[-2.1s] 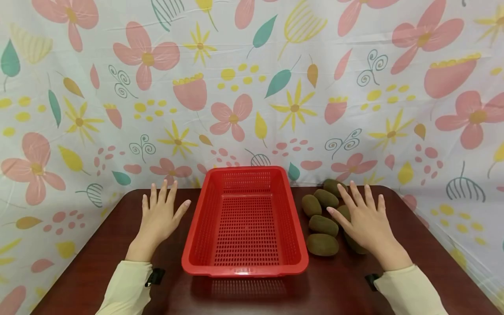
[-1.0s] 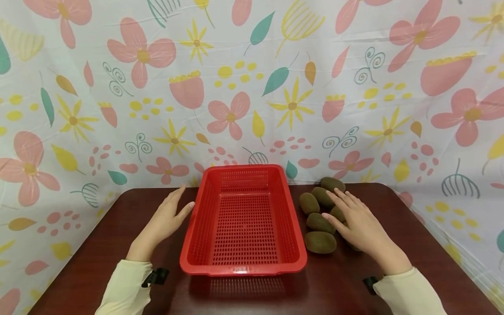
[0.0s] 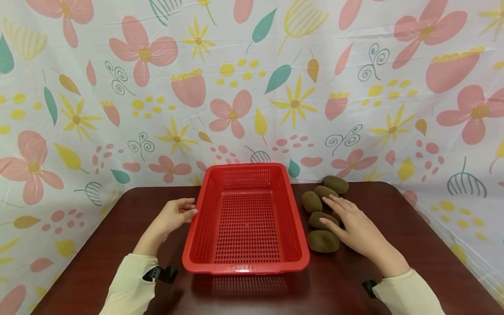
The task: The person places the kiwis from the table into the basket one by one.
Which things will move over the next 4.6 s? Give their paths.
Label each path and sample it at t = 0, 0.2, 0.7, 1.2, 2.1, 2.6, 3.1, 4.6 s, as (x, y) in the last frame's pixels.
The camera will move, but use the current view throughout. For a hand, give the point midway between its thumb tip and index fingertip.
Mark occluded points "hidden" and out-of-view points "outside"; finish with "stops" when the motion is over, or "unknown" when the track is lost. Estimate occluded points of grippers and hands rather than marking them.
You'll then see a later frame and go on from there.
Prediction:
brown kiwi: (323, 242) (323, 242) (323, 242) (323, 242) (320, 241) (320, 240) (320, 228) (274, 185)
right hand: (330, 211) (328, 213) (324, 223) (324, 234) (324, 241) (323, 240) (326, 227) (279, 186)

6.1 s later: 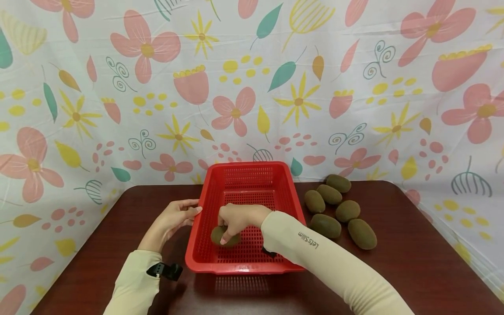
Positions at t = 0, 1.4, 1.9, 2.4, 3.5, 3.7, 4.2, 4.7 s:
brown kiwi: (225, 236) (226, 251) (223, 255) stops
right hand: (233, 240) (232, 245) (234, 231) (250, 204) (316, 202) (323, 206) (330, 216) (329, 222)

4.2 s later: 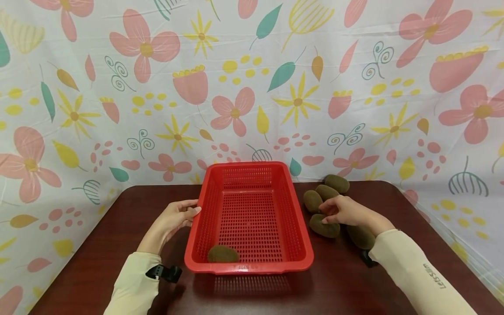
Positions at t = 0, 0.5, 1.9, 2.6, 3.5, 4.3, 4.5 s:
brown kiwi: (324, 226) (323, 226) (322, 214) (318, 198) (279, 180) (240, 193) (235, 201)
right hand: (328, 216) (328, 222) (327, 211) (324, 196) (285, 181) (245, 194) (239, 203)

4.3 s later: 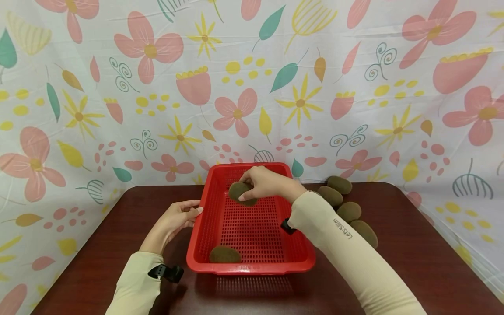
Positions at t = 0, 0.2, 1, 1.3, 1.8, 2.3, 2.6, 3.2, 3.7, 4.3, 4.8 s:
brown kiwi: (243, 193) (237, 201) (231, 225) (232, 230) stops
right hand: (247, 195) (242, 203) (237, 228) (236, 233) (234, 234) (236, 228) (237, 223) (251, 203) (282, 186) (314, 182) (321, 191)

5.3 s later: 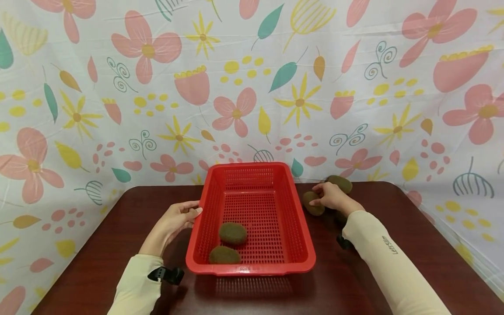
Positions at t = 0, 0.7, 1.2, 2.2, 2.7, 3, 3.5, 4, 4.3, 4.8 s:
brown kiwi: (313, 203) (310, 204) (310, 200) (311, 176) (300, 165) (288, 166) (270, 173) (263, 186) (263, 194) (264, 204)
right hand: (319, 196) (318, 200) (318, 196) (319, 178) (308, 165) (295, 164) (276, 174) (271, 189) (269, 193) (266, 202)

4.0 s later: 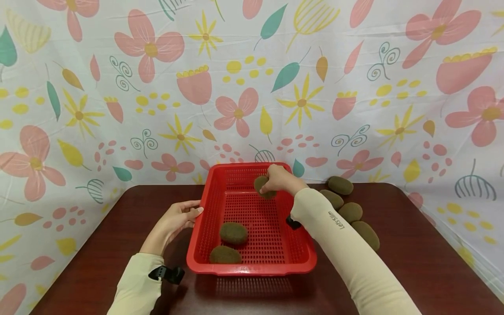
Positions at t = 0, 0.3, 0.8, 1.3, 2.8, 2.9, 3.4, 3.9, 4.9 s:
brown kiwi: (265, 186) (264, 194) (265, 204) (265, 206) (269, 204) stops
right hand: (272, 189) (270, 193) (267, 202) (268, 204) (286, 176) (290, 174) (317, 177) (334, 187) (333, 200)

